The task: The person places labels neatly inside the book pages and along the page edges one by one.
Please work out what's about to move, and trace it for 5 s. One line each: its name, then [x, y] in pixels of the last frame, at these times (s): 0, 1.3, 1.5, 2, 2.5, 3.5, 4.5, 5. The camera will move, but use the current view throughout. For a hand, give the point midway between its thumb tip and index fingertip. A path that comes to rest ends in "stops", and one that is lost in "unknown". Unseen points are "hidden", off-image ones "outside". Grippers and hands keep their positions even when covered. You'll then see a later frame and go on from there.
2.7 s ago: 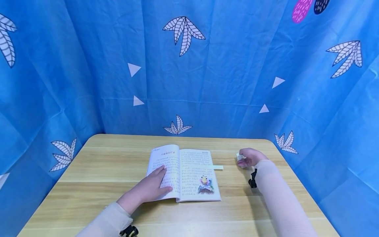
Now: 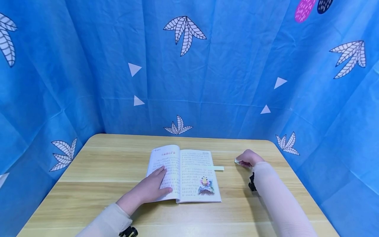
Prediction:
pale green sticky label: [238, 161] [237, 159] [237, 159] [237, 159] [236, 161] [231, 165] [224, 173] [222, 177]
right hand: [235, 162] [236, 158] [236, 158] [235, 158] [234, 160] [229, 166] [221, 175] [220, 178]

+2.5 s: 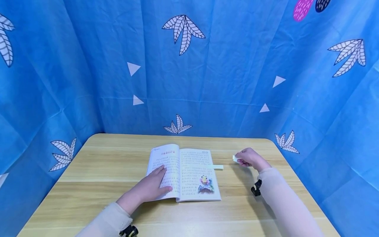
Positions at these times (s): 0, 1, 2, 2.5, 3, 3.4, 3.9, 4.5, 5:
pale green sticky label: [236, 159] [230, 164] [223, 172] [221, 176] [219, 180] [218, 183] [216, 186] [215, 188] [215, 189]
right hand: [233, 159] [228, 165] [221, 174] [219, 177] [217, 180] [215, 183] [214, 186] [212, 188] [212, 189]

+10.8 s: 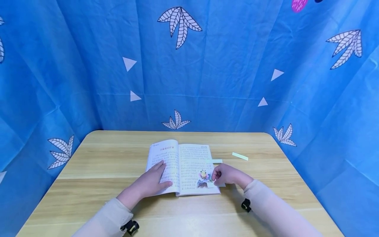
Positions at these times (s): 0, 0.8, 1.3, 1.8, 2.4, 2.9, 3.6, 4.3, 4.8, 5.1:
right hand: [213, 184] [213, 181] [214, 176] [214, 171] [213, 171] [213, 172] [213, 173] stops

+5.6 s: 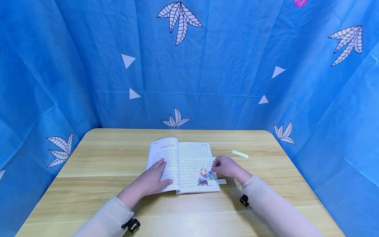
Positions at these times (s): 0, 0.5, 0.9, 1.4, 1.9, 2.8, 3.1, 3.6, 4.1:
pale green sticky label: [217, 182] [217, 182] hidden hidden hidden [214, 173] [215, 168] [213, 167] [207, 163]
right hand: [210, 171] [207, 176] [207, 180] [205, 185] [205, 185] [211, 170] [212, 165] [211, 161] [201, 157]

